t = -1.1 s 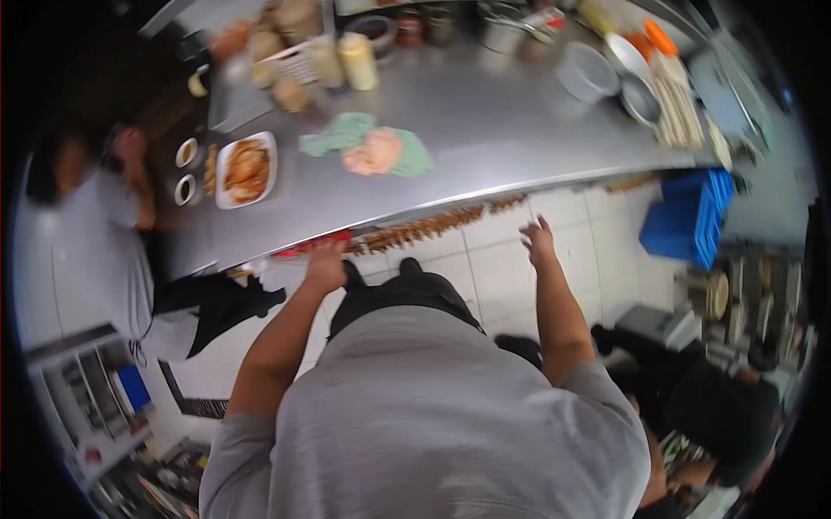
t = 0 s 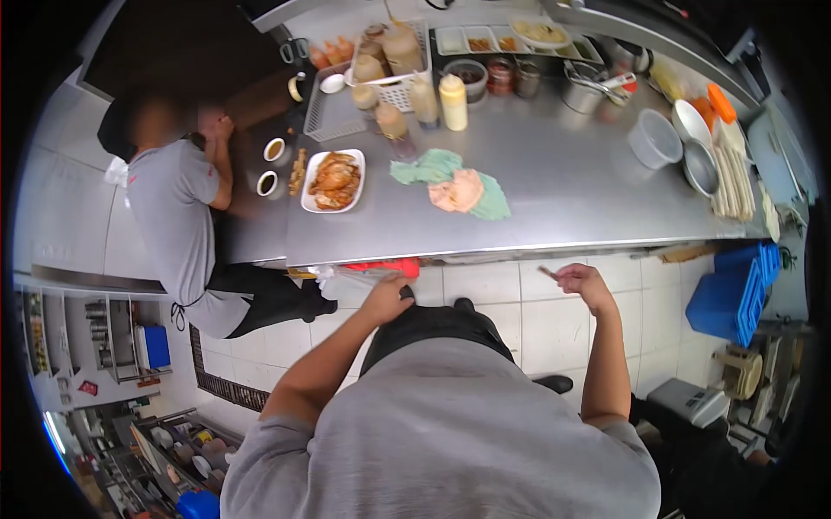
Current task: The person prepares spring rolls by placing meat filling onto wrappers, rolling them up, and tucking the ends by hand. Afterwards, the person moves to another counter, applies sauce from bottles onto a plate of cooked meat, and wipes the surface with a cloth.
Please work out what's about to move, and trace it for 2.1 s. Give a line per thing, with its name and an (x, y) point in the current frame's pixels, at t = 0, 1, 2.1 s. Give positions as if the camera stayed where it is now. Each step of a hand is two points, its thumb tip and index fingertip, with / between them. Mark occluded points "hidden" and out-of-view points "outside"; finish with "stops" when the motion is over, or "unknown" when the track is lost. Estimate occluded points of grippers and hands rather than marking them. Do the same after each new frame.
white plate of roast chicken: (334, 180) (287, 180) (250, 101)
left hand: (409, 299)/(406, 274) (268, 208)/(260, 201) (335, 211)/(332, 200)
right hand: (562, 282)/(559, 276) (388, 204)/(401, 179) (423, 222)/(432, 208)

